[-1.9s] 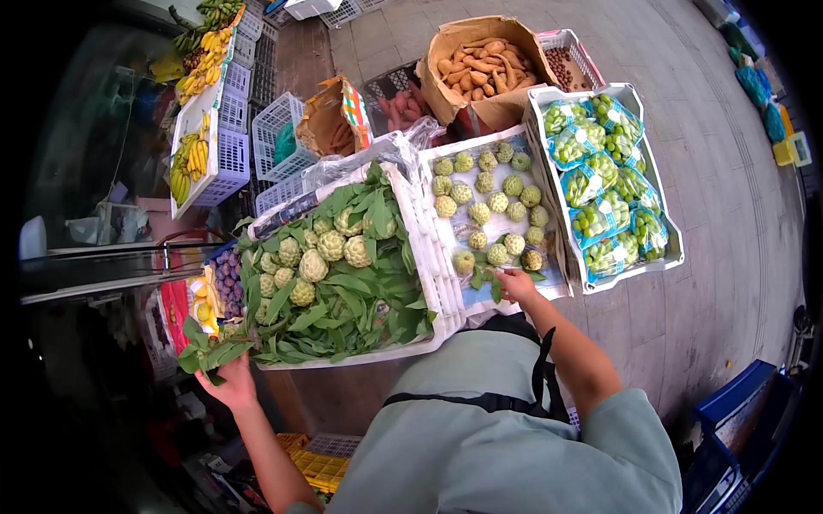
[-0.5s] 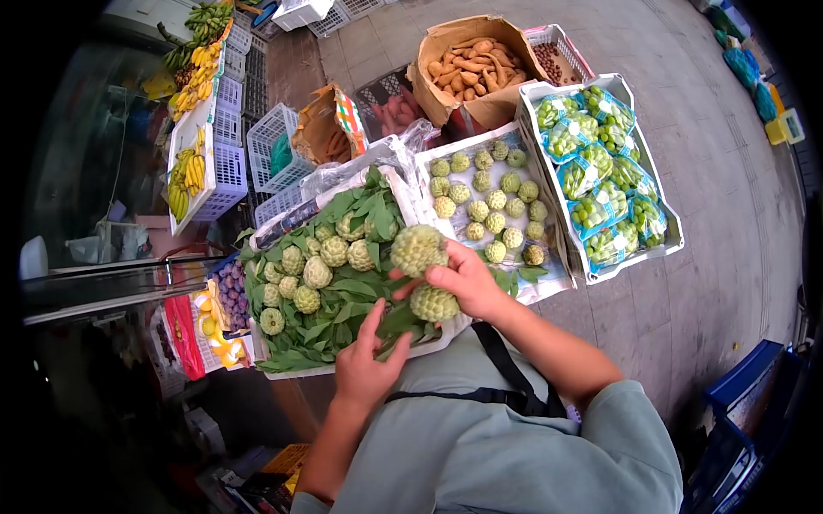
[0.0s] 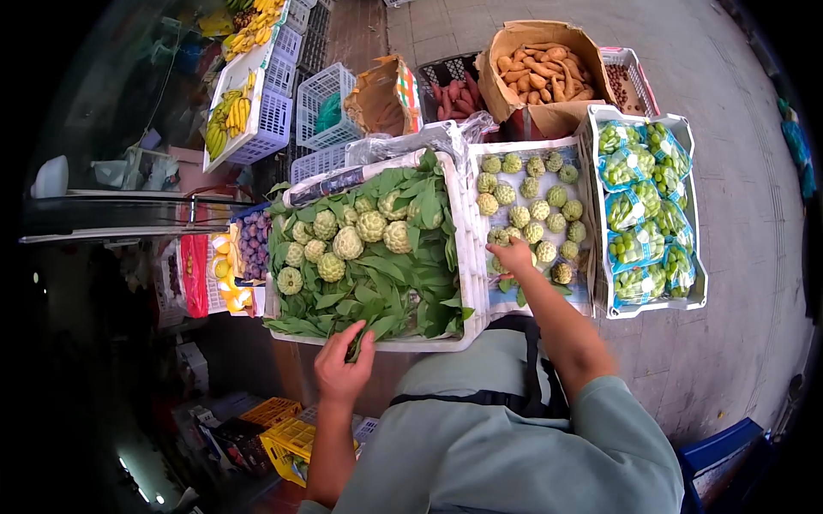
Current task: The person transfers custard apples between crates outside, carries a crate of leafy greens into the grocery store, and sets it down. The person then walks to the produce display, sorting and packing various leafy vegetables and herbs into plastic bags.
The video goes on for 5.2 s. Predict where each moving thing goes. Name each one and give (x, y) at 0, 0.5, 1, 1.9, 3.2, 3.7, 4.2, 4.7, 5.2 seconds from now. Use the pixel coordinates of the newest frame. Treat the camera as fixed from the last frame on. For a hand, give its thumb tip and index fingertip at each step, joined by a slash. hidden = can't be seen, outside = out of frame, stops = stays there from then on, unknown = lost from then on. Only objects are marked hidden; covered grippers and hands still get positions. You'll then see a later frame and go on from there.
pale custard apple: (347, 243) (347, 243) (344, 241) (446, 268) (536, 299) (523, 302) (539, 295) hidden hidden
green custard apple: (331, 267) (331, 267) (329, 268) (398, 302) (526, 262) (526, 262) hidden hidden hidden
green custard apple: (289, 280) (289, 280) (289, 280) (289, 280) (289, 280) (289, 280) (289, 280) (268, 281) (448, 344)
left hand: (368, 335)/(359, 323) (314, 308)/(306, 301) (325, 300)/(322, 307) (327, 307)/(326, 313) (326, 304)/(325, 311) (327, 306)/(326, 312) (272, 287)/(258, 277) (272, 291)/(254, 268) (298, 225)/(290, 210)
right hand: (487, 245)/(510, 236) (512, 233)/(514, 226) (324, 279)/(318, 247) (454, 279)/(397, 251) (578, 279)/(531, 285) (510, 308)/(526, 293) (528, 299)/(537, 284) (559, 280)/(568, 267) (457, 308)/(437, 325)

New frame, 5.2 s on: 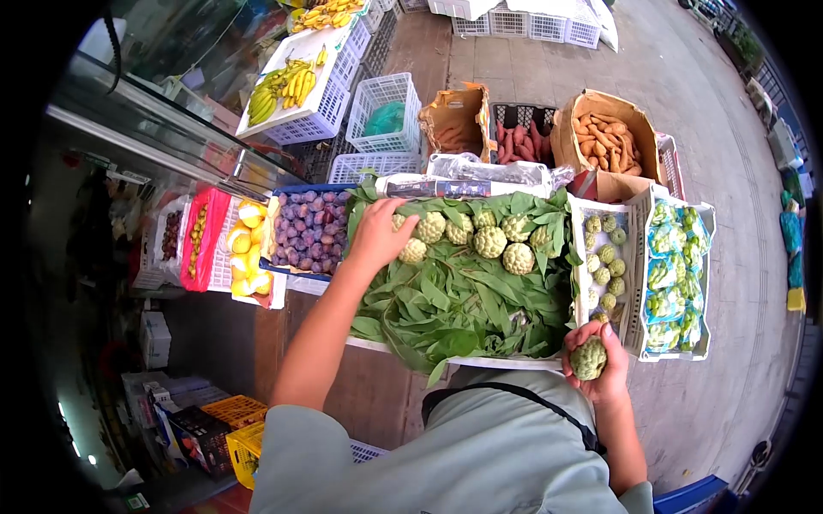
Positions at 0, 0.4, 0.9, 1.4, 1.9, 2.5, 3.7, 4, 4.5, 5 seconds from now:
green custard apple: (588, 357) (607, 354) (619, 359) (622, 363) (620, 361) (614, 359) (603, 339) (631, 342) hidden hidden
green custard apple: (544, 240) (544, 240) (544, 240) (544, 240) (544, 240) hidden (536, 236) (543, 236) (618, 332) (608, 332)
left hand: (413, 218)/(402, 199) (444, 240)/(434, 208) (437, 239)/(433, 207) (506, 262)/(509, 231) (535, 275)/(538, 228) (543, 273)/(551, 238) (544, 261)/(545, 225) (550, 257)/(546, 212) (601, 350)/(620, 307) (514, 319)/(515, 287)
right hand: (610, 324)/(584, 340) (632, 327)/(611, 333) (643, 336)/(624, 338) (647, 344)/(629, 344) (643, 342)/(627, 342) (635, 344)/(621, 342) (600, 340)/(614, 342) (631, 341)/(638, 336) (632, 319)/(620, 318) (620, 323)/(615, 323)

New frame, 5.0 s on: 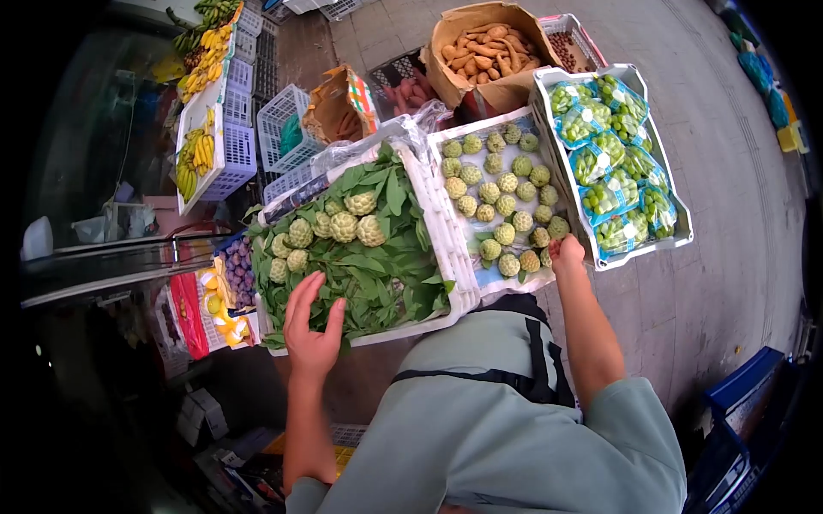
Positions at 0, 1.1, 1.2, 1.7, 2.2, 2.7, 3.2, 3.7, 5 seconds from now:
pale custard apple: (343, 226) (305, 265) (296, 286) (299, 292) (302, 287) (300, 287) (308, 293) (516, 283) hidden
pale custard apple: (372, 230) hidden hidden (377, 206) (496, 252) (490, 280) hidden hidden hidden
green custard apple: (360, 200) hidden hidden (354, 174) (484, 222) (493, 248) (491, 249) (491, 249) hidden
pale custard apple: (321, 225) (321, 225) (321, 225) (321, 225) (321, 225) (321, 225) (321, 225) (321, 225) (345, 262)
left hand: (340, 302)/(322, 276) (310, 280)/(287, 259) (305, 302)/(279, 284) (311, 304)/(282, 291) (313, 300)/(284, 288) (311, 300)/(282, 288) (324, 307)/(286, 295) (363, 282)/(331, 246) (325, 284)/(338, 236)
right hand: (566, 233)/(561, 235) (357, 210)/(358, 177) (358, 213)/(361, 179) (358, 167)/(353, 172) (487, 224)/(495, 217) (485, 256)/(491, 260) (514, 241)/(506, 239) (506, 267)/(510, 274) (487, 283)/(485, 252)

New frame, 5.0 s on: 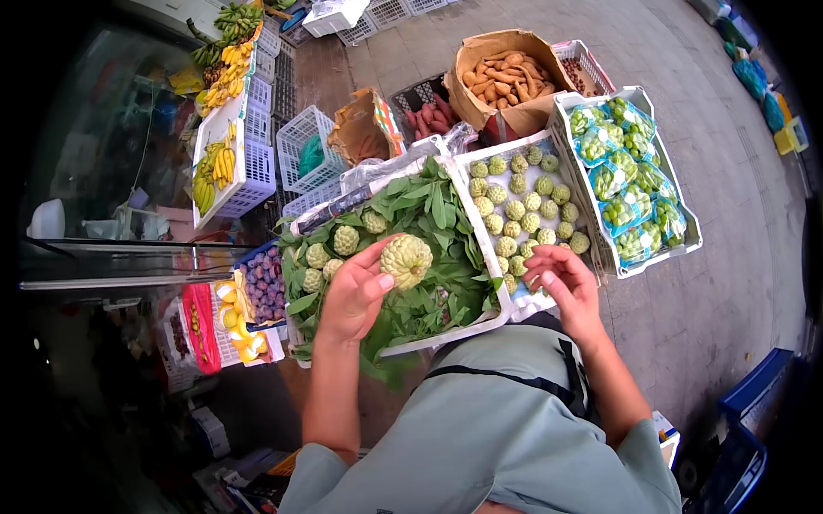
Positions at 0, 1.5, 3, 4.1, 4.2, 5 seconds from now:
pale custard apple: (406, 261) (546, 143) hidden hidden hidden hidden
pale custard apple: (318, 254) (318, 254) (318, 254) (295, 262) (310, 275) (574, 283)
green custard apple: (312, 280) (312, 280) (312, 280) (277, 307) (278, 304) (312, 258)
left hand: (393, 278)/(400, 235) (409, 324)/(400, 315) (302, 263)/(297, 251) (261, 320)/(269, 297) (253, 310)/(273, 289) (348, 280)/(331, 260)
right hand: (542, 277)/(537, 250) (548, 151)/(544, 140) (455, 255)/(439, 251) (302, 282)/(288, 244) (304, 287)/(306, 257) (568, 290)/(581, 281)

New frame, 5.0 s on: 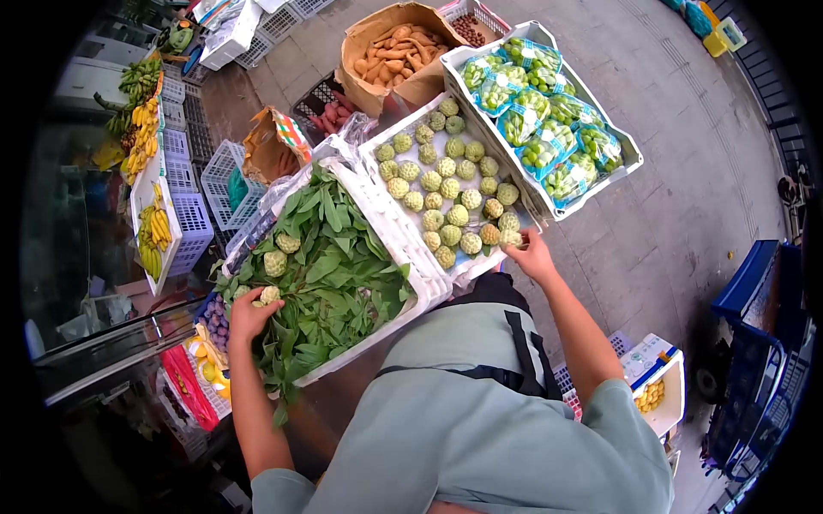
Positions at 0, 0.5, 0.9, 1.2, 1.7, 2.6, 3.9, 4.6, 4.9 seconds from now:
pale custard apple: (511, 239) (483, 253) (466, 256) (464, 261) (462, 251) hidden hidden hidden hidden
green custard apple: (243, 296) (227, 322) (216, 352) (185, 365) (201, 330) (482, 210) (459, 138) hidden hidden
pale custard apple: (267, 298) (235, 349) (246, 373) (217, 381) (234, 356) (471, 241) hidden hidden hidden
left hand: (281, 306)/(263, 291) (240, 327)/(218, 321) (218, 358)/(213, 351) (189, 369)/(180, 368) (202, 341)/(191, 330) (438, 285)/(398, 229) (363, 288)/(344, 274) (371, 274)/(369, 300) (364, 284)/(365, 303)
right hand: (504, 248)/(518, 234) (488, 264)/(482, 246) (469, 271)/(463, 263) (476, 266)/(477, 265) (472, 262)/(473, 263) (503, 180)/(451, 201) (445, 132)/(460, 142) (394, 163)/(402, 169) (356, 197)/(371, 191)

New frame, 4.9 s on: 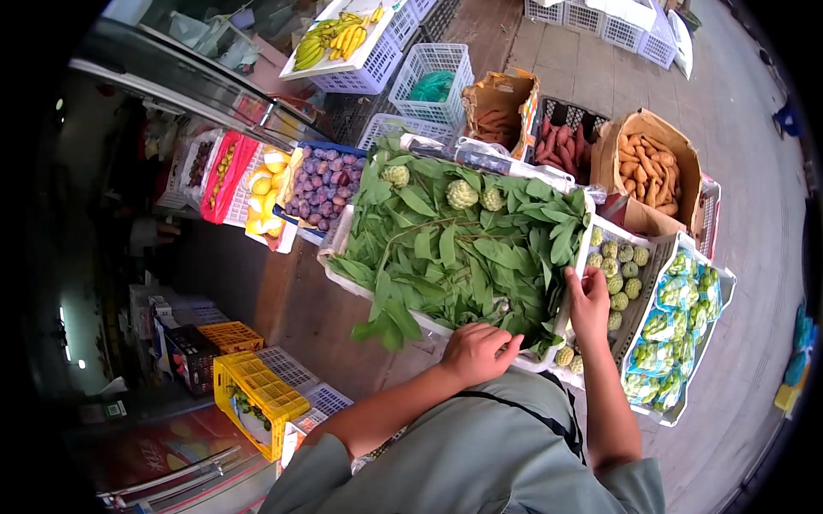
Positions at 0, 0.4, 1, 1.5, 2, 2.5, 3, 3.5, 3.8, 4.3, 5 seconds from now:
green custard apple: (462, 194) (461, 192) (462, 184) (453, 253) (500, 298) (523, 253) (537, 386) (583, 378) (584, 367) hidden hidden
green custard apple: (492, 199) (492, 199) (486, 188) (499, 235) (559, 250) (563, 246) (601, 377) (605, 371) (608, 311) hidden hidden
left hand: (517, 338)/(501, 348) (467, 215)/(458, 195) (496, 203)/(471, 177) (475, 230)/(471, 218) (527, 314)/(530, 291) (570, 256)/(549, 227) (584, 377)/(588, 347) (527, 408)/(539, 383) (510, 400)/(521, 374) (441, 309)/(441, 279) (417, 179)/(401, 153)
right hand: (570, 270)/(579, 276) (578, 270)/(583, 272) (599, 395)/(601, 393) (616, 387)/(618, 383) (624, 386)/(622, 384) (626, 402)/(623, 398) (617, 420)/(620, 389) (610, 364)/(596, 360) (591, 328)/(606, 314) (588, 350)/(598, 338) (571, 426)/(578, 420)

